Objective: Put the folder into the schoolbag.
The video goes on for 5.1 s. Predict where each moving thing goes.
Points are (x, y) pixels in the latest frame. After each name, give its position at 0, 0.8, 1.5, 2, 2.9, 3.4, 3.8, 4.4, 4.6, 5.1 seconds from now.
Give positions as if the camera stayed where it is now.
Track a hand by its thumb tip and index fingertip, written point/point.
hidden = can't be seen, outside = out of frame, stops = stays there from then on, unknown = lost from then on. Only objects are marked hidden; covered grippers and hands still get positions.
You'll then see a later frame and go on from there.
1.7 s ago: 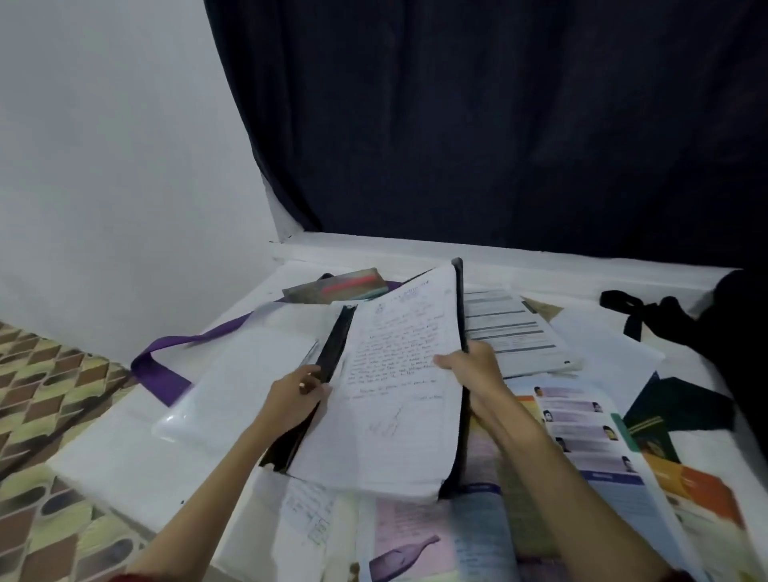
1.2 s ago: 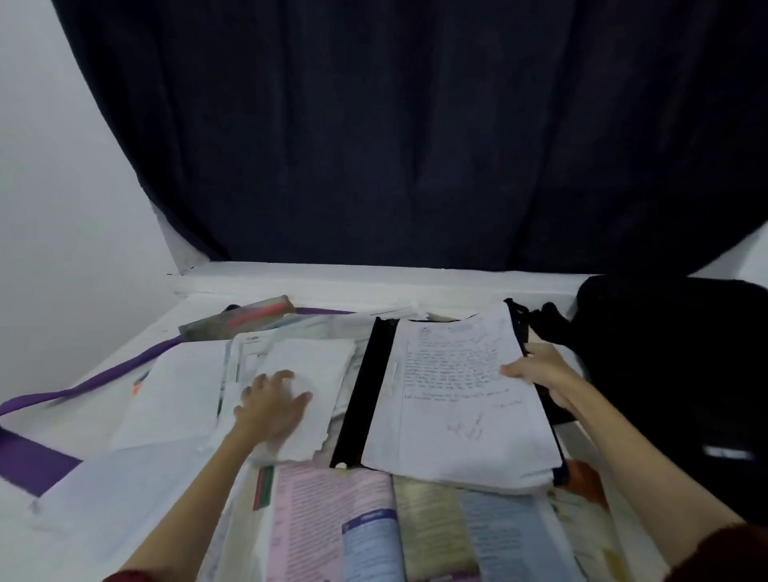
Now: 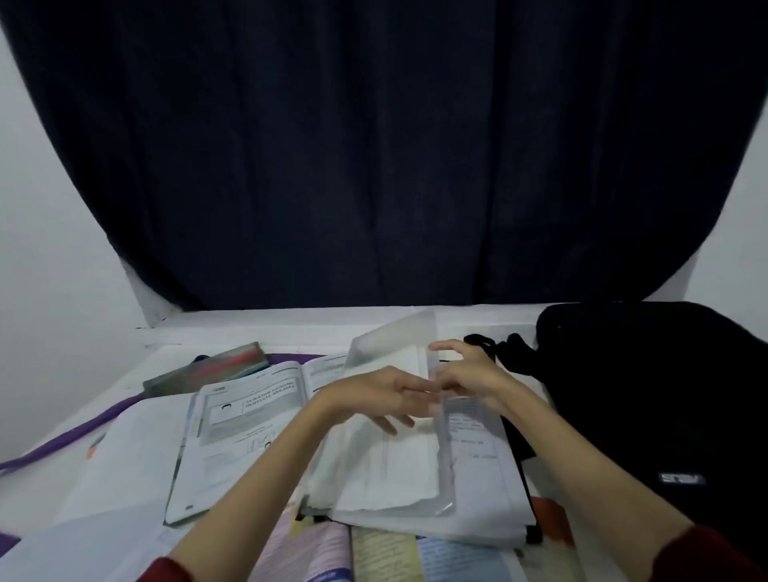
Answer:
clear plastic folder with black spine: (418, 446) (439, 431) (392, 320) (397, 311) outside outside outside outside outside outside
black ASUS schoolbag: (660, 414) (660, 414) (660, 414) (660, 414) (660, 414) outside outside (764, 575) (660, 433) (683, 380)
left hand: (437, 408)/(442, 387) (384, 398)/(378, 381) (352, 331)/(343, 319) (353, 293)/(352, 253) (762, 406)/(756, 382) outside (743, 566)/(758, 550) (579, 388)/(612, 380) (602, 392)/(648, 414) (662, 266)/(652, 235)
right hand: (433, 384)/(425, 352) (479, 414)/(486, 412) (431, 299)/(447, 273) (489, 292)/(489, 268) outside outside outside outside outside outside

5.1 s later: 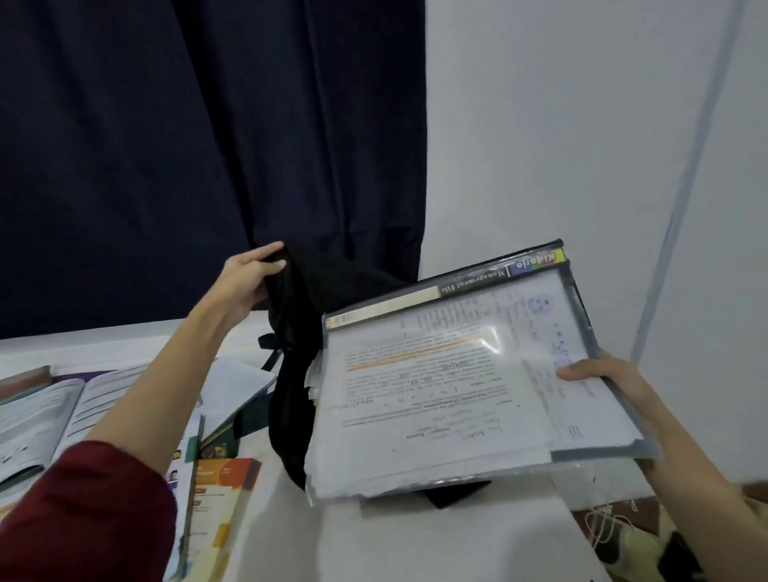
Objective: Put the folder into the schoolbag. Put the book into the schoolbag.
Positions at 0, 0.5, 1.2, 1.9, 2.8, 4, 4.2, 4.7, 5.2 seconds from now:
clear plastic folder with black spine: (468, 378) (438, 381) (400, 382) (374, 360) (372, 363) hidden hidden hidden hidden
OMG Modul workbook: (70, 418) (70, 418) (70, 418) (70, 418) (70, 418) (70, 418) (59, 423) (81, 397) (151, 400)
black ASUS schoolbag: (306, 348) (355, 335) (383, 354) (391, 381) (390, 393) (415, 383) stops
left hand: (282, 266)/(286, 244) (329, 248)/(309, 241) (351, 213)/(339, 215) (355, 209)/(346, 213) (358, 219)/(352, 224) (48, 463)/(47, 465) outside (29, 399)/(22, 394) (101, 396)/(101, 390)
right hand: (576, 399)/(528, 362) (515, 391)/(495, 373) (429, 400)/(436, 394) (359, 392)/(361, 395) (411, 389)/(427, 360) (190, 399)/(179, 390) (103, 437)/(99, 417) (109, 402)/(115, 397) (191, 356)/(195, 384)

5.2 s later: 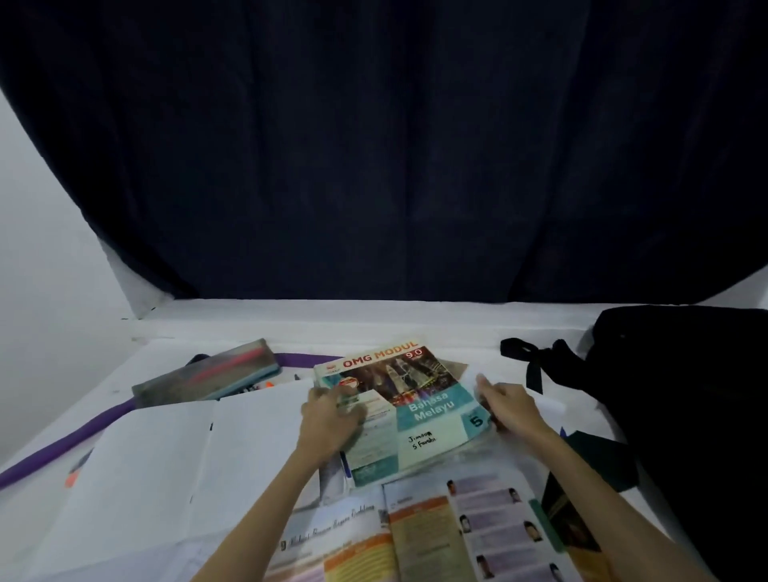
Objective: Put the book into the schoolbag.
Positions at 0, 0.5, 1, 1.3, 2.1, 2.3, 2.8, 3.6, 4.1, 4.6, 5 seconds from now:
OMG Modul workbook: (402, 410) (404, 396) (422, 353) (407, 356) (546, 394) (661, 457) outside outside outside outside outside
black ASUS schoolbag: (690, 426) (690, 426) (690, 426) (690, 426) (690, 426) (690, 426) (690, 426) (671, 484) (532, 423) (627, 372) (679, 411)
left hand: (365, 405)/(355, 393) (355, 372)/(358, 368) (371, 350)/(371, 340) (376, 366)/(370, 359) (515, 353)/(535, 281) (628, 376)/(644, 300) outside outside (743, 377)/outside outside outside
right hand: (477, 371)/(486, 411) (450, 390)/(454, 387) (472, 350)/(473, 335) (442, 347)/(451, 330) (630, 412)/(624, 363) outside/(754, 396) outside outside outside outside outside

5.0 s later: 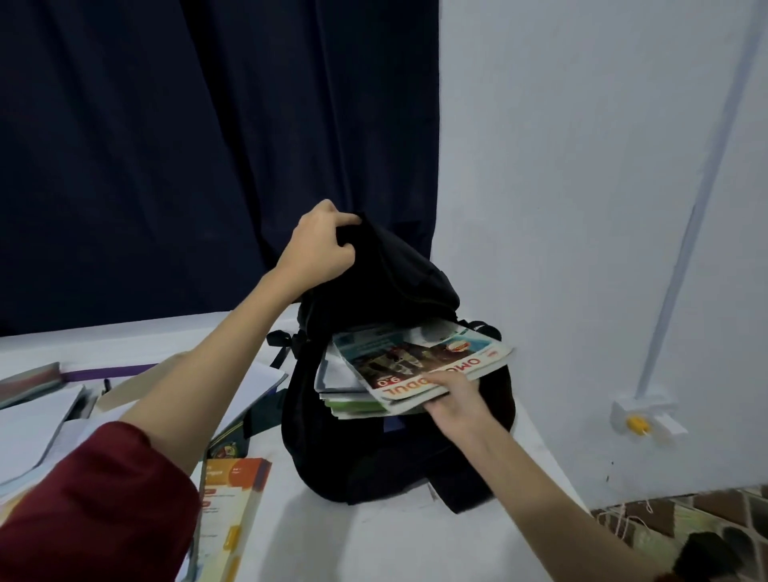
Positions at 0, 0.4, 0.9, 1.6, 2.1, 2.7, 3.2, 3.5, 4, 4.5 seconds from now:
OMG Modul workbook: (418, 360) (403, 362) (395, 363) (371, 347) (379, 348) (369, 349) hidden hidden hidden hidden
Bahasa Melayu textbook: (90, 495) (90, 495) (90, 495) (90, 495) (90, 495) (90, 495) (90, 495) (65, 561) (56, 559) (95, 412)
black ASUS schoolbag: (396, 366) (394, 374) (392, 370) (391, 357) (390, 363) (391, 374) (380, 388) stops
left hand: (345, 238)/(359, 212) (341, 253)/(362, 228) (346, 248)/(368, 224) (346, 236)/(369, 213) (349, 233)/(371, 210) (333, 260)/(352, 236) (190, 428)/(203, 415) (70, 514)/(86, 477) (64, 503)/(85, 471) outside
right hand: (417, 381)/(438, 353) (405, 406)/(404, 406) (395, 396)/(403, 367) (356, 362)/(376, 348) (407, 359)/(415, 340) (413, 333)/(421, 341) (245, 386)/(257, 400) (167, 458)/(193, 473) (121, 458)/(118, 440) (108, 357)/(93, 327)

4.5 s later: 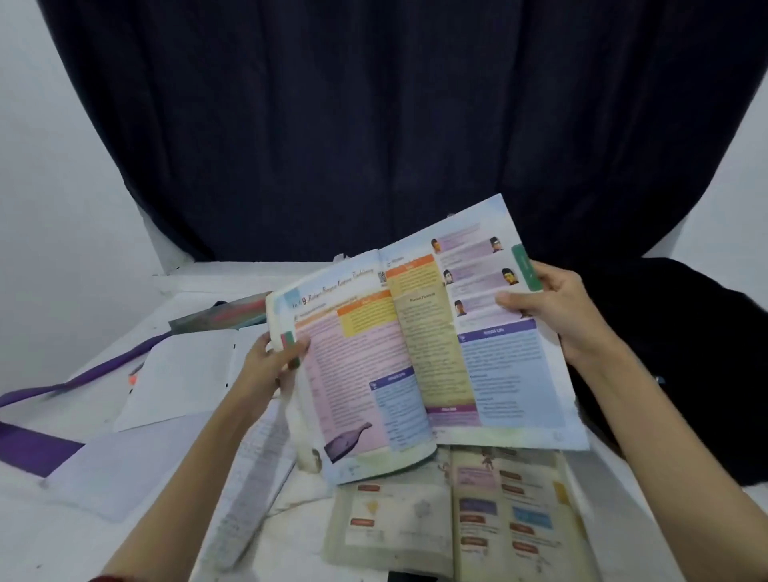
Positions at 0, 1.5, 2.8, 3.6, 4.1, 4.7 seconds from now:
Bahasa Melayu textbook: (408, 348) (467, 347) outside outside outside outside
black ASUS schoolbag: (678, 372) (678, 372) (678, 372) (696, 450) (598, 316) (739, 360)
left hand: (307, 340)/(297, 333) (429, 357)/(425, 342) outside (609, 306)/(643, 295) (598, 213)/(597, 235) outside
right hand: (492, 299)/(489, 267) (507, 309)/(505, 294) outside outside outside outside

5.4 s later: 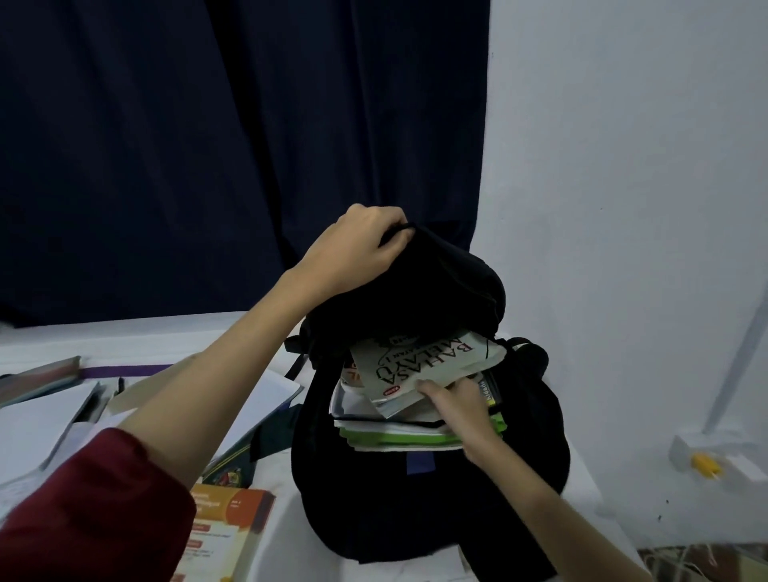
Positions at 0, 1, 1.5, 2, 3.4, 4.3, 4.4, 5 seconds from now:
Bahasa Melayu textbook: (420, 362) (405, 353) (410, 352) (408, 354) hidden hidden hidden hidden
black ASUS schoolbag: (426, 408) (427, 383) (427, 373) (425, 375) (419, 404) (202, 353) stops
white Buku Latihan exercise book: outside outside outside outside outside outside outside (16, 444)
left hand: (410, 225)/(405, 239) (408, 212)/(409, 219) (416, 186)/(417, 195) (421, 184)/(422, 195) (338, 381)/(333, 377) outside outside outside
right hand: (415, 379)/(422, 380) (384, 376)/(414, 374) (347, 378)/(335, 356) (436, 384)/(445, 361) (374, 355)/(381, 353) (37, 451)/(74, 437) (41, 448)/(76, 432) (41, 445)/(37, 450)

